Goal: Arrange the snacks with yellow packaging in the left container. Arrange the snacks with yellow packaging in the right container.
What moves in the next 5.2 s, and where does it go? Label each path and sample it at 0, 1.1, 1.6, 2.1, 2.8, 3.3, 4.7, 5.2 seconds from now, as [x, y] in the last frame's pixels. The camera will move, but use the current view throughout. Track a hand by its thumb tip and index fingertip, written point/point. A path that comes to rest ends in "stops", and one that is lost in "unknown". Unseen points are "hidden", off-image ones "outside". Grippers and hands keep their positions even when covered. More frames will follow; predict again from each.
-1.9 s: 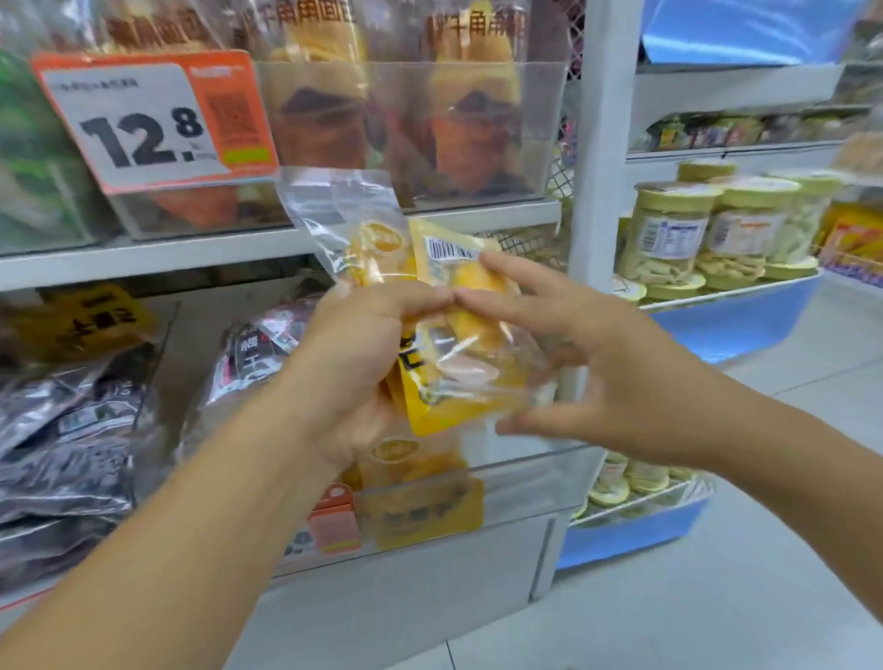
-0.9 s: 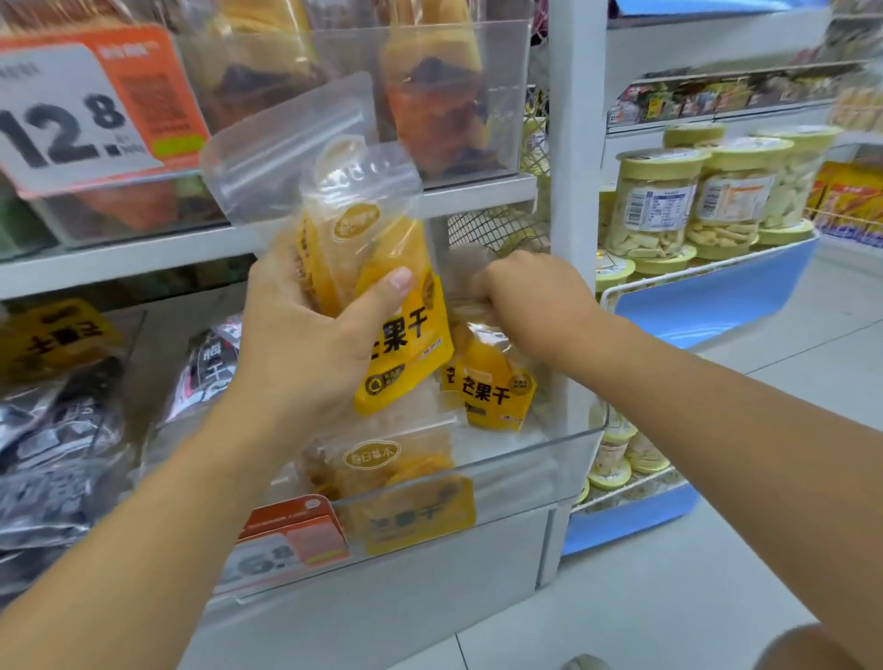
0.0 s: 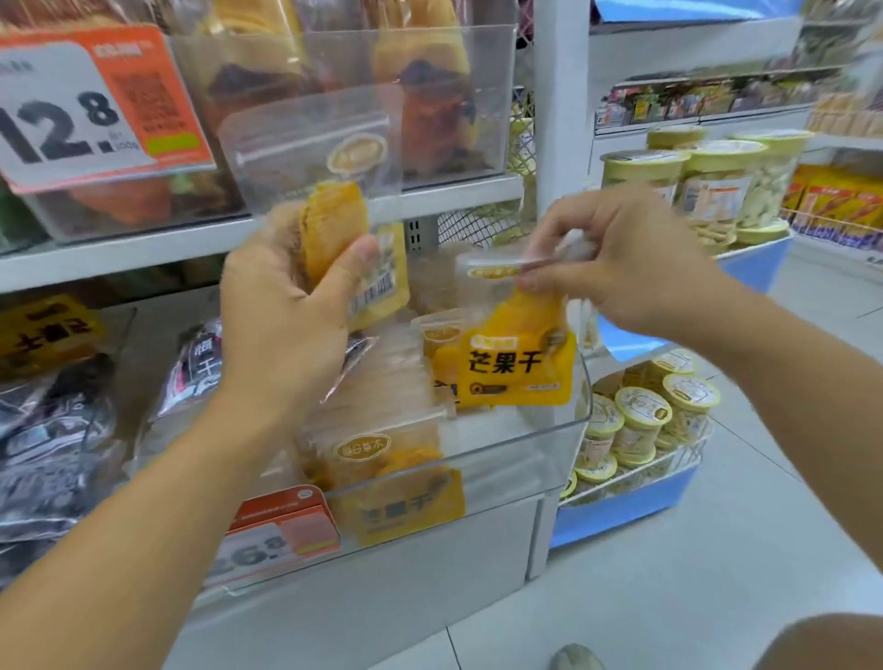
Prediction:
yellow dried mango pouch: [516, 332] [483, 374] hidden hidden hidden hidden hidden hidden
yellow dried mango pouch: [331, 214] [501, 314] [475, 356] [477, 365] [479, 370] hidden hidden hidden
left hand: [375, 237]/[364, 232] [519, 272]/[535, 266] [439, 335]/[446, 297] [462, 336]/[449, 293] [449, 311]/[448, 296] [127, 381]/[119, 389] outside outside
right hand: [515, 287]/[530, 274] [527, 308]/[531, 279] [496, 376]/[471, 325] [479, 346]/[471, 272] [470, 352]/[471, 271] [50, 417]/[101, 407] outside outside

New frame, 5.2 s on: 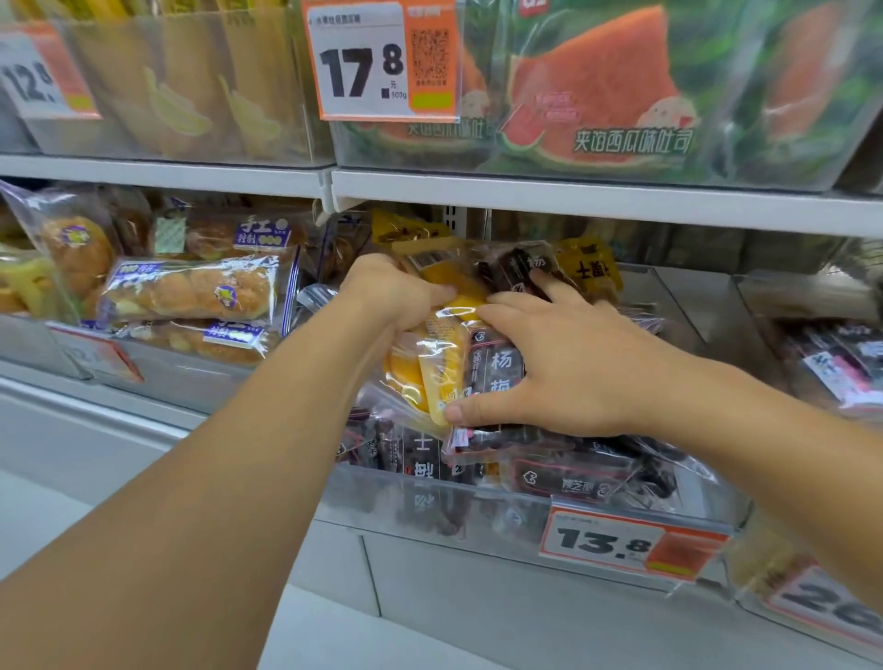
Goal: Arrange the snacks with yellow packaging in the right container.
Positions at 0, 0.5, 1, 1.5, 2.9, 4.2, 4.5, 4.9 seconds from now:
bunch of yellow dried mango pouches: [428, 356] [403, 361] [393, 365] [353, 389] hidden hidden hidden hidden
left hand: [465, 285]/[424, 288] [392, 311]/[375, 314] [448, 297]/[353, 294] [370, 337]/[323, 294] outside outside outside outside
right hand: [442, 413]/[471, 308] [459, 389]/[486, 304] [433, 442]/[464, 316] [443, 414]/[469, 316] outside outside outside outside

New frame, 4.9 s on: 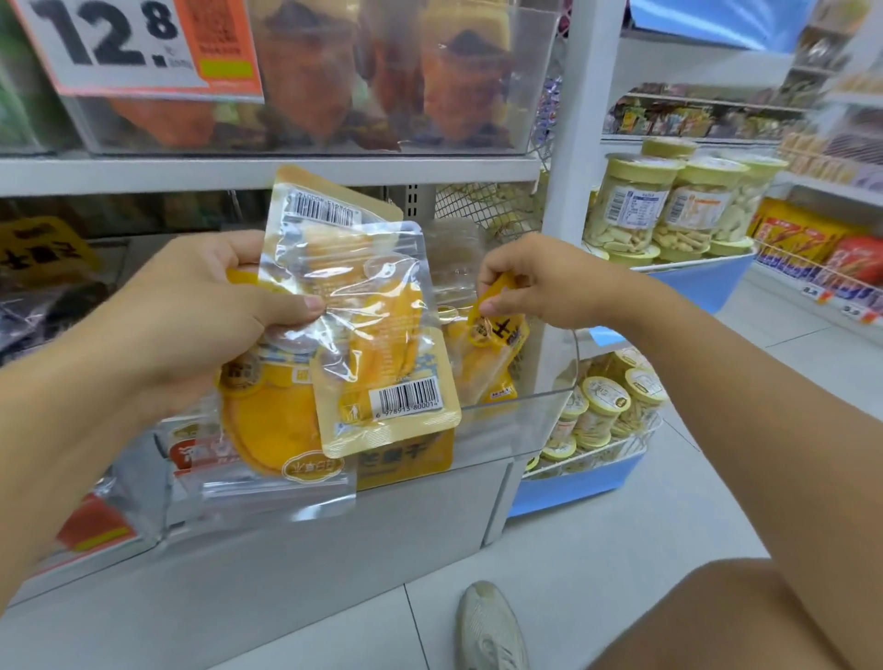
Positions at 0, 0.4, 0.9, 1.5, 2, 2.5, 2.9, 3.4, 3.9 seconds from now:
yellow dried mango pouch: [486, 345] [489, 365] [489, 371] [486, 359] [481, 375] [478, 349] [478, 343] [467, 335] [478, 341]
right hand: [478, 312]/[485, 310] [475, 362]/[476, 355] [528, 339]/[500, 302] [488, 312]/[487, 306] [469, 400]/[459, 300] [467, 368]/[447, 279] [472, 346]/[487, 302] [501, 297]/[464, 284] [460, 355]/[459, 259]

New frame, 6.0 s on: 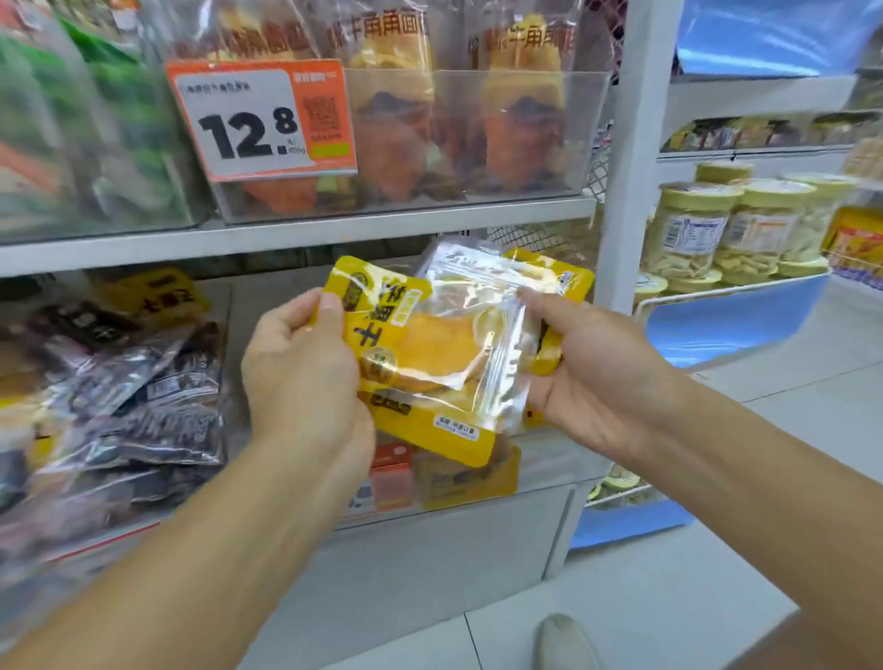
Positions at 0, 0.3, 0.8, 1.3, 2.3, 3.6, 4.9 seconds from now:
bunch of yellow dried mango pouches: [448, 345] [457, 334] [488, 321] [458, 378] [433, 325] [454, 321] [596, 308]
left hand: [333, 290]/[347, 281] [320, 289]/[316, 290] [428, 332]/[407, 303] [448, 418]/[461, 367] [400, 319]/[387, 313] [487, 301]/[438, 266] [547, 356]/[532, 290]
right hand: [512, 295]/[485, 297] [525, 282]/[494, 279] [578, 260]/[550, 271] [518, 270]/[526, 307] [489, 316]/[495, 293] [479, 424]/[459, 317] [608, 342]/[630, 295]

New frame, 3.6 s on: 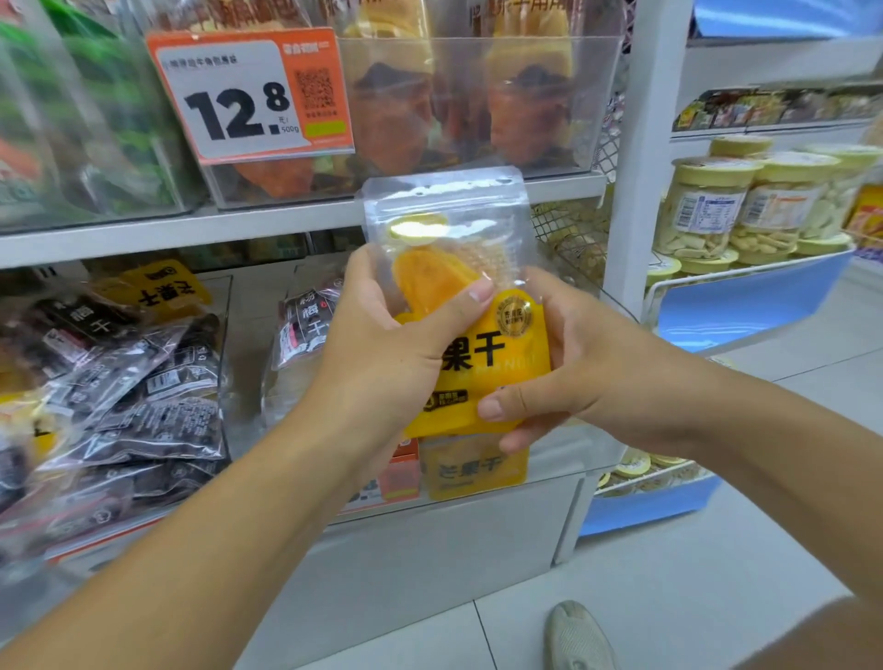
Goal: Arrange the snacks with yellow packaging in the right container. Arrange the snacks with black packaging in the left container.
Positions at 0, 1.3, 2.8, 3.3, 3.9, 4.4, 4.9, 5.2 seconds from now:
bunch of yellow dried mango pouches: [458, 307] [608, 291] [545, 364] [550, 374] hidden hidden hidden hidden
black dried bayberry packet: hidden hidden hidden hidden [172, 414] [172, 414] [84, 386] outside
left hand: [492, 284]/[440, 250] [556, 342]/[539, 274] [515, 329]/[492, 293] [513, 320]/[489, 287] [32, 372]/outside outside outside outside
right hand: [486, 414]/[463, 302] [620, 326]/[644, 276] [556, 381]/[527, 269] [552, 393]/[520, 269] [46, 433]/[61, 348] [35, 508]/[36, 388] outside outside

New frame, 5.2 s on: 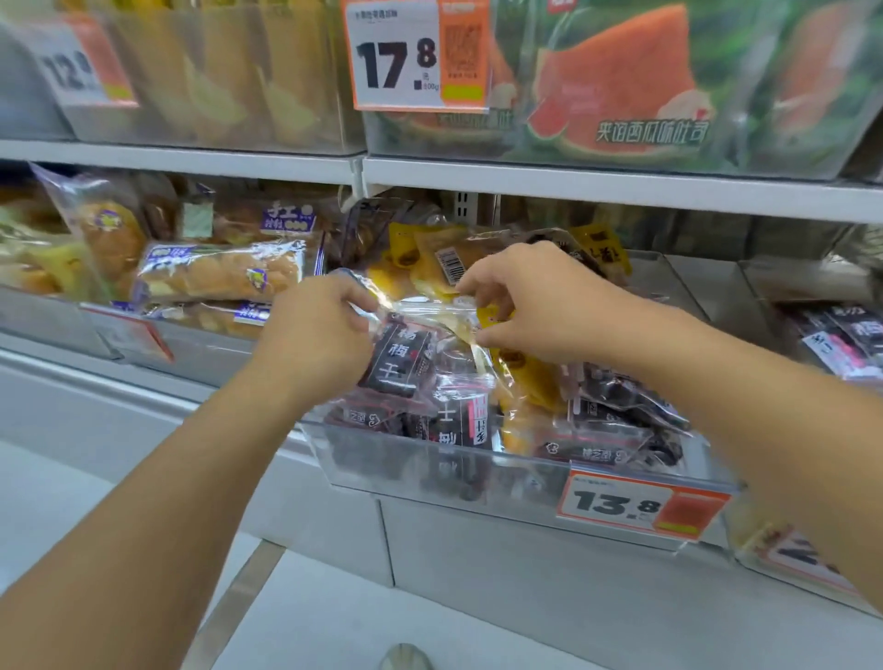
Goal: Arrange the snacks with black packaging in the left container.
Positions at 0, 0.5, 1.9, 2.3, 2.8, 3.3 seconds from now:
black dried bayberry packet: [400, 359] [429, 363] [445, 365] [444, 365] [408, 376] hidden
bunch of yellow dried mango pouches: [428, 265] [399, 267] [393, 281] [391, 280] [384, 288] [407, 299]
left hand: [356, 329]/[377, 321] [432, 346]/[375, 358] [443, 380]/[392, 285] [448, 375]/[397, 273] [407, 266]/[396, 292] [415, 294]/[393, 283]
right hand: [468, 333]/[457, 285] [379, 336]/[423, 271] [423, 307]/[438, 290] [429, 259]/[428, 272] [412, 318]/[421, 335] [444, 316]/[434, 277]

